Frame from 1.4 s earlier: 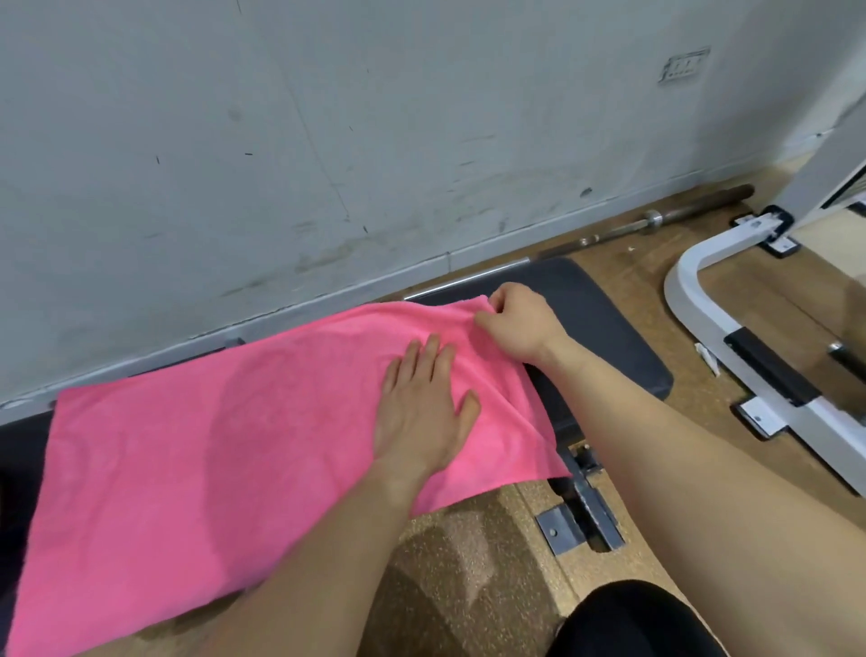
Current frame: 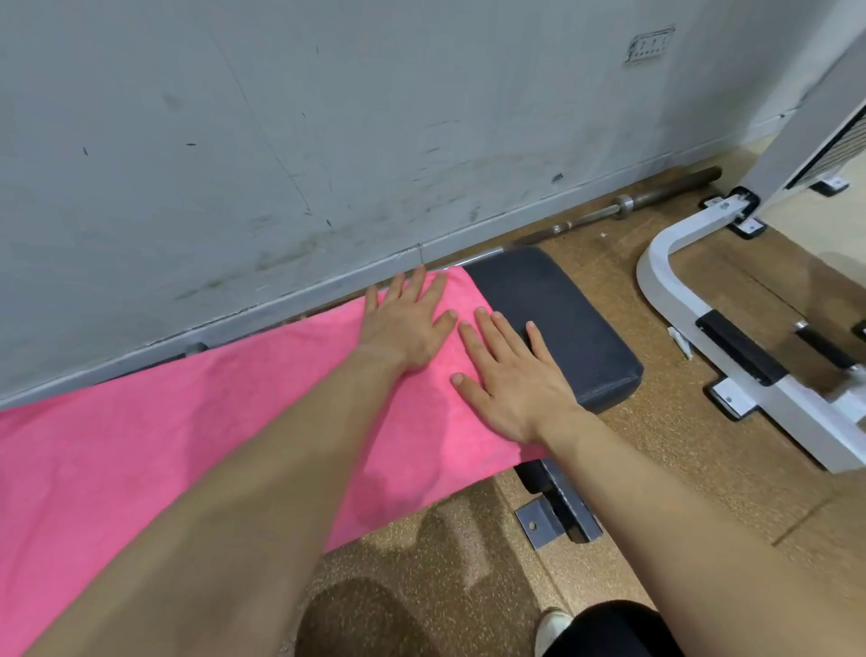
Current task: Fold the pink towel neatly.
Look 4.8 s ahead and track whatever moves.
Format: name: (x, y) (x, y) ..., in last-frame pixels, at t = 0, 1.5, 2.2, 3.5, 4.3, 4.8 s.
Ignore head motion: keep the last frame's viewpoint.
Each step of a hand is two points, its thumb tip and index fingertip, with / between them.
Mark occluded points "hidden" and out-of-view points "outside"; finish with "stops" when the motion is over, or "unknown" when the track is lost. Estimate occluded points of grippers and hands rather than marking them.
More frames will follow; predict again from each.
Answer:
pink towel: (230, 433) (209, 515) (262, 471) (344, 457) (431, 407) (440, 408)
left hand: (451, 309)/(439, 271) outside outside/(11, 448) (168, 336)/(177, 341) (431, 234)/(430, 235) (451, 274)/(434, 262)
right hand: (457, 370)/(467, 317) outside (10, 606)/(46, 621) (414, 467)/(417, 467) (556, 422)/(567, 423) (569, 394)/(561, 383)

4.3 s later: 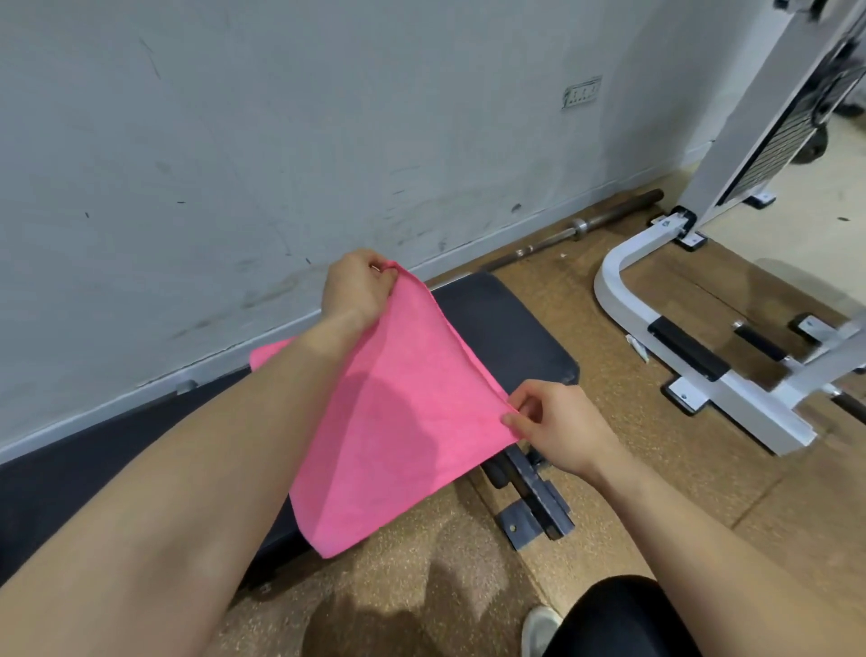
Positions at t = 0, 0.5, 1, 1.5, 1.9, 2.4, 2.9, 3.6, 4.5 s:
pink towel: (399, 413) (410, 415) (385, 446) (312, 472) (309, 477) (349, 452) (197, 564) (229, 492) (221, 451)
left hand: (391, 269)/(392, 269) (415, 300)/(400, 291) (368, 396)/(368, 385) (289, 417)/(277, 421) (278, 410)/(269, 412) (229, 455)/(232, 451) outside (26, 430)/(23, 430) (102, 538)/(99, 532)
right hand: (504, 417)/(511, 417) (514, 393)/(507, 385) (395, 390)/(389, 351) (293, 407)/(288, 405) (283, 414)/(281, 413) (353, 368)/(345, 377) (346, 375)/(333, 392) (307, 335)/(306, 345) (337, 406)/(335, 403)

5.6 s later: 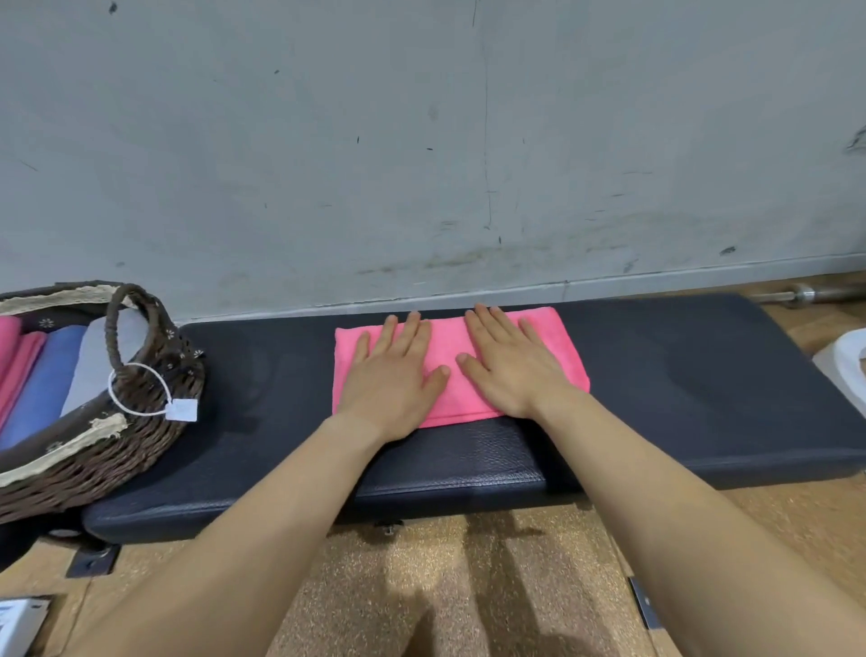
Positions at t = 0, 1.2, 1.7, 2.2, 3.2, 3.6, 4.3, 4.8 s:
pink towel: (453, 366) (442, 412) (410, 409) (488, 418) (481, 411) (472, 415) (458, 415) (478, 411)
left hand: (445, 365)/(426, 317) (346, 395)/(327, 397) (355, 323)/(333, 301) (494, 352)/(480, 323) (474, 391)/(461, 341) (428, 377)/(403, 355) (442, 386)/(422, 380) (447, 423)/(460, 327)
right hand: (462, 352)/(471, 308) (472, 448)/(461, 418) (421, 442)/(422, 416) (538, 450)/(535, 410) (493, 402)/(506, 348) (487, 412)/(502, 355) (467, 466)/(472, 410) (514, 382)/(521, 335)

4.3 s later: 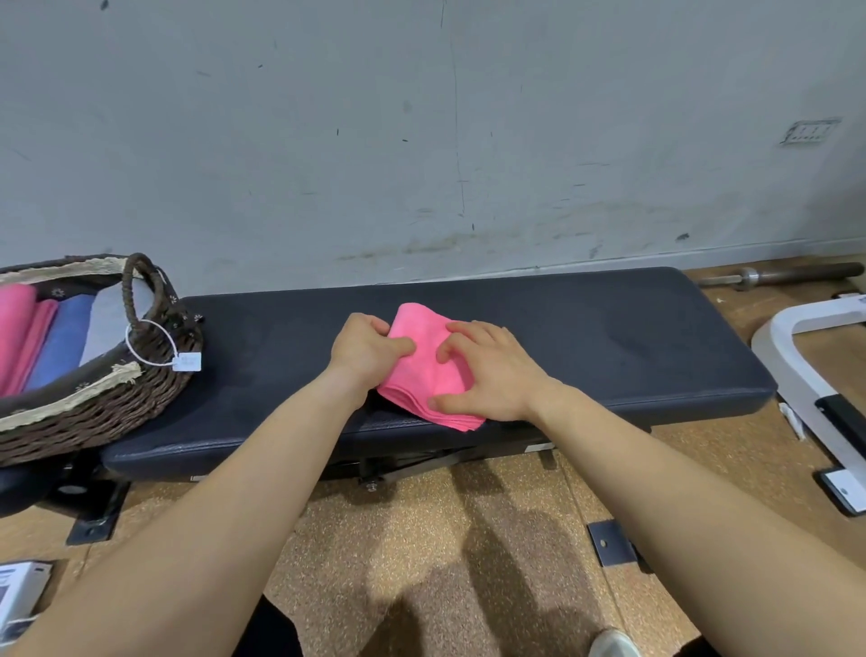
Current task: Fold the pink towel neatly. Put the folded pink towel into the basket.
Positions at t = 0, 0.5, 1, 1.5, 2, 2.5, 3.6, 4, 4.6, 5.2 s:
pink towel: (426, 366) (443, 361) (458, 375) (458, 360) (460, 375) (463, 377) (460, 404) (207, 334) (11, 325) (44, 339)
left hand: (413, 342)/(395, 338) (417, 370)/(427, 291) (418, 339)/(404, 342) (427, 344)/(413, 333) (418, 401)/(410, 383) (448, 349)/(419, 348) (460, 415)/(428, 384) (206, 342)/(170, 359) outside outside
right hand: (433, 405)/(439, 363) (474, 337)/(480, 299) (486, 347)/(486, 336) (502, 351)/(500, 336) (517, 365)/(518, 376) (475, 359)/(505, 355) (480, 415)/(485, 371) (240, 306)/(236, 250) (30, 272)/(4, 280) (13, 368)/(23, 303)

